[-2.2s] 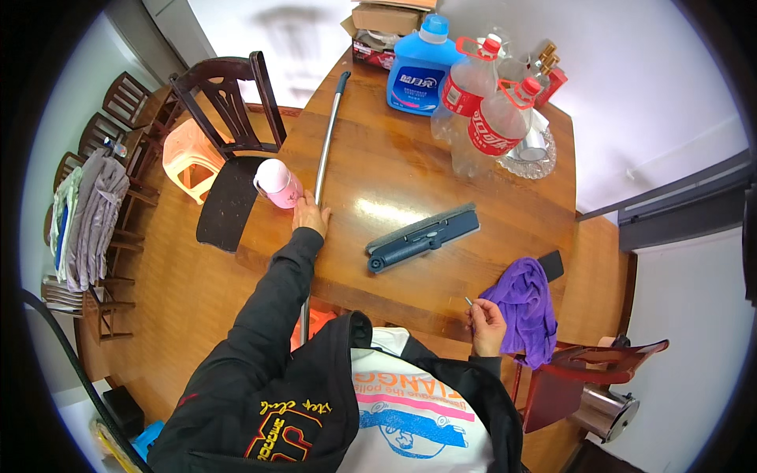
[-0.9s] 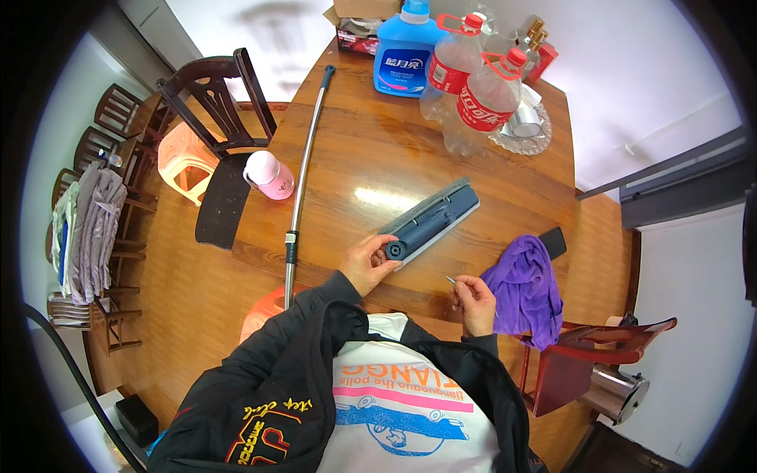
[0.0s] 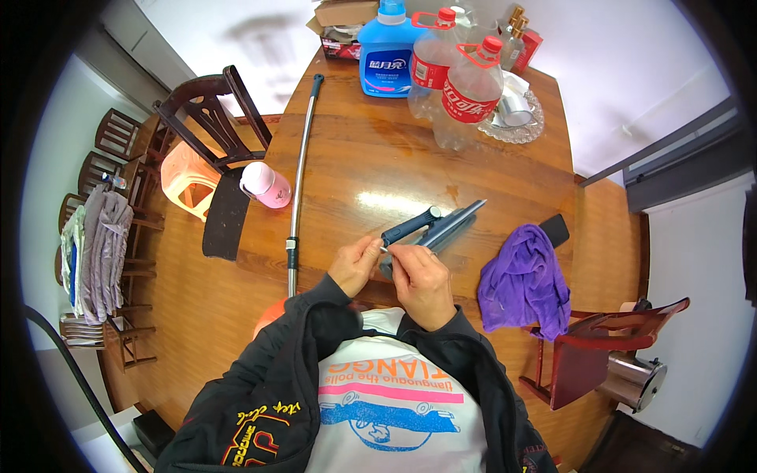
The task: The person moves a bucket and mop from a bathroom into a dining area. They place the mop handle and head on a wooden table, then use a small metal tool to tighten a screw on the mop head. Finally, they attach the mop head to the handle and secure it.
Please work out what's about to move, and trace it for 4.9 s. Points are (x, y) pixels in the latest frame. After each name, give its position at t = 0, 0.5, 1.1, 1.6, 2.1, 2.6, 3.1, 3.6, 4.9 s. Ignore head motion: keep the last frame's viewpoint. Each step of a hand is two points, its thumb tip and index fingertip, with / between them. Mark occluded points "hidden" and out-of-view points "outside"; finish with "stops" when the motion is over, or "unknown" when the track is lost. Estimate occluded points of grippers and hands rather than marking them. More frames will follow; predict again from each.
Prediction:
flat blue-grey mop head: (435, 231) (448, 243) (405, 270) (404, 231) (409, 236) (411, 230) (415, 231) (420, 216) (411, 214)
small metal bolt: (384, 250) (399, 249) (403, 238) (421, 258) (392, 267) (391, 273) (391, 272) (391, 272) (380, 252)
pale star-shaped knob nut: hidden hidden hidden (465, 269) (429, 274) (419, 285) hidden hidden hidden
left hand: (378, 242)/(382, 255) (378, 242)/(388, 260) (378, 237)/(389, 261) (390, 273)/(376, 251) (385, 282)/(377, 259) (383, 271)/(371, 254) (394, 286)/(384, 270) (374, 245)/(386, 263) (393, 263)/(392, 264)
right hand: (400, 262)/(397, 249) (409, 257)/(408, 249) (416, 246)/(416, 239) (438, 261)/(437, 256) (406, 270)/(408, 262) (401, 280)/(401, 274) (403, 285)/(405, 283) (407, 279)/(408, 273) (392, 276)/(402, 244)

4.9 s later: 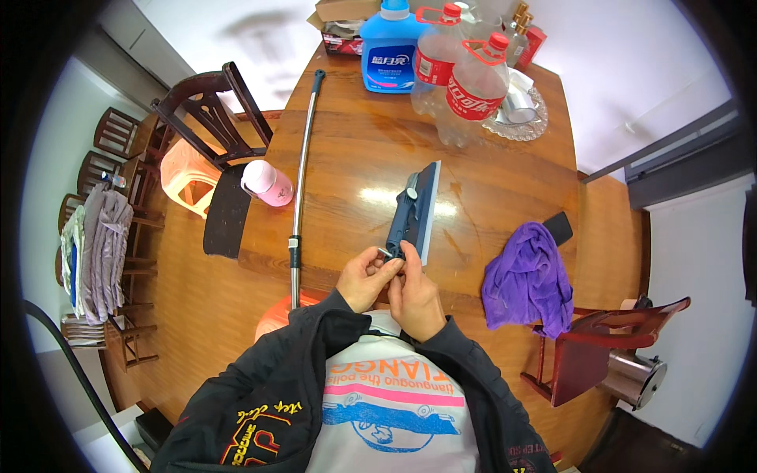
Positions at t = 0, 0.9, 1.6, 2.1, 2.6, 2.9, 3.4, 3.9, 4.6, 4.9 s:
long metal mop handle: (297, 221) (297, 221) (297, 221) (297, 221) (297, 221) (297, 221) (309, 241) (352, 298) (379, 292) (383, 291)
small metal bolt: (384, 252) (382, 259) (376, 260) (375, 261) (378, 263) (385, 266) (393, 271) hidden hidden hidden
pale star-shaped knob nut: hidden (411, 267) (415, 272) (418, 274) (389, 270) hidden hidden hidden hidden hidden
left hand: (397, 263)/(396, 264) (391, 272)/(381, 255) (378, 266)/(373, 248) (376, 270)/(370, 250) (377, 271)/(372, 251) (324, 242)/(320, 229) (313, 257)/(306, 247) (331, 320)/(335, 313) (367, 275)/(369, 267) (388, 264)/(390, 262)
right hand: (397, 277)/(407, 244) (410, 279)/(412, 250) (411, 281)/(415, 264) (416, 282)/(419, 267) (377, 267)/(385, 262) (387, 269)/(391, 265) (396, 272)/(400, 269) (403, 270)/(398, 268) (409, 262)/(399, 262) (402, 269)/(393, 263)

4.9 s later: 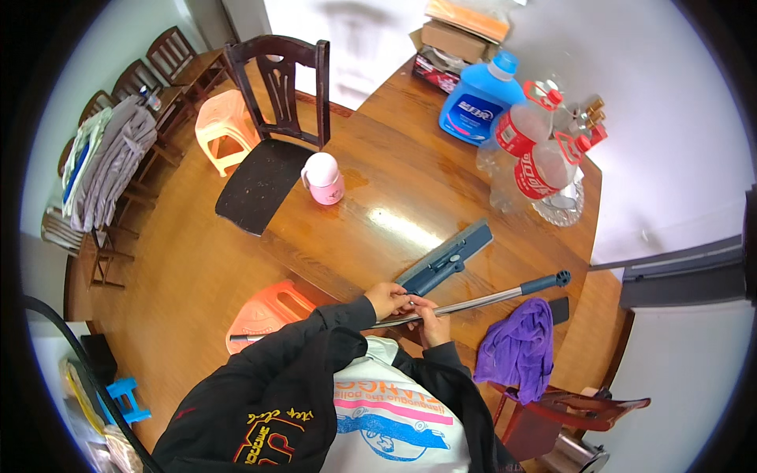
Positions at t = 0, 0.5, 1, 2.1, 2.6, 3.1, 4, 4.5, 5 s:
long metal mop handle: (396, 320) (421, 347) (471, 433) (447, 387) (439, 390) (434, 390) (445, 394) (438, 387) (435, 389)
flat blue-grey mop head: (446, 259) (445, 260) (457, 268) (467, 261) (465, 260) stops
left hand: (407, 297)/(407, 295) (406, 291)/(408, 294) (426, 307)/(428, 309) (441, 300)/(442, 303) (435, 301)/(440, 304) (430, 305)/(433, 307) (432, 303)/(433, 303) (433, 304)/(435, 304) (424, 302)/(427, 303)
right hand: (420, 306)/(412, 298) (518, 351)/(502, 356) (572, 442)/(564, 439) (438, 415)/(452, 401) (432, 416)/(447, 401) (428, 418)/(442, 403) (445, 413)/(427, 416) (428, 412)/(436, 400) (428, 416)/(443, 400)

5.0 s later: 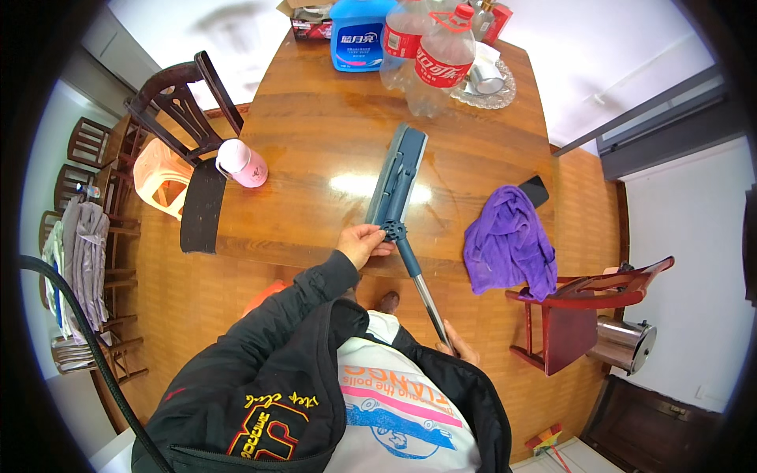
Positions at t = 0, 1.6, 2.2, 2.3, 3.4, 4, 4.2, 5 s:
right hand: (442, 348)/(449, 324) (428, 350)/(436, 329) (428, 347)/(431, 335) (428, 347)/(432, 334) (437, 349)/(443, 329) (438, 348)/(443, 330) (437, 348)/(442, 330) (438, 336)/(450, 312)

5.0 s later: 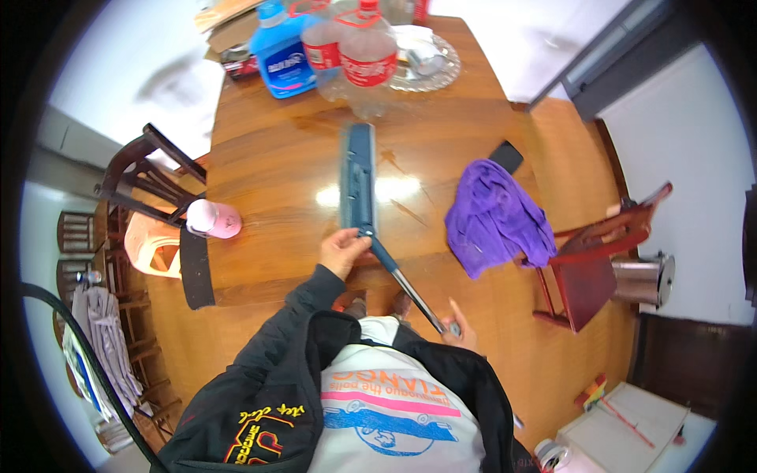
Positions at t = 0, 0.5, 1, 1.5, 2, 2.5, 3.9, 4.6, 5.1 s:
long metal mop handle: (432, 318) (405, 308) (407, 317) (398, 316) (403, 318) (404, 319) (401, 318) (400, 313) (421, 307)
flat blue-grey mop head: (358, 179) (389, 170) (370, 177) (375, 192) (377, 196) (377, 196) (376, 198) (370, 179) (370, 178)
pale star-shaped knob nut: (454, 329) (462, 291) (399, 265) (379, 254) (381, 261) (380, 261) (383, 261) (376, 237) (367, 221)
left hand: (365, 240)/(363, 232) (382, 258)/(374, 239) (376, 258)/(370, 244) (373, 265)/(370, 250) (373, 268)/(371, 252) (372, 270)/(371, 254) (380, 273)/(371, 254) (375, 247)/(369, 232) (373, 234)/(375, 226)
right hand: (446, 329)/(452, 303) (462, 305)/(468, 264) (398, 273)/(404, 254) (385, 261)/(385, 245) (387, 268)/(388, 254) (384, 267)/(386, 251) (378, 267)/(391, 263) (376, 245)/(383, 232) (370, 231)/(377, 216)

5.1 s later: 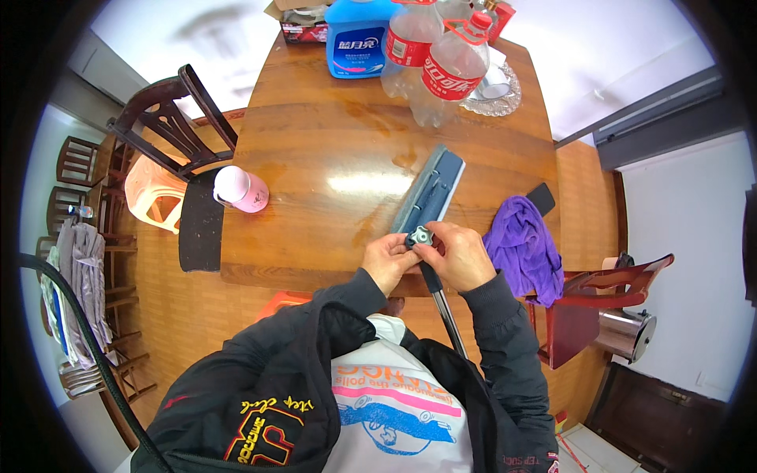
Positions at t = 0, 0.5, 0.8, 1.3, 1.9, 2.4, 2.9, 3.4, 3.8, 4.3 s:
long metal mop handle: (451, 329) (422, 319) (426, 321) (421, 319) (422, 321) stops
flat blue-grey mop head: (429, 193) (430, 214) stops
pale star-shaped knob nut: (421, 236) (412, 252) (417, 249) (410, 252) (413, 252) (416, 252) stops
left hand: (421, 249)/(421, 240) (409, 265)/(410, 254) (417, 271)/(410, 250) (417, 270)/(406, 250) (417, 271)/(407, 251) (419, 271)/(410, 252) (417, 271)/(424, 266) stops
right hand: (423, 247)/(431, 234) (411, 261)/(419, 239) (413, 252)/(421, 238) (413, 263)/(418, 242) (415, 263)/(423, 247) (416, 259)/(418, 242) (426, 267)/(422, 246) (424, 265)/(421, 244) stops

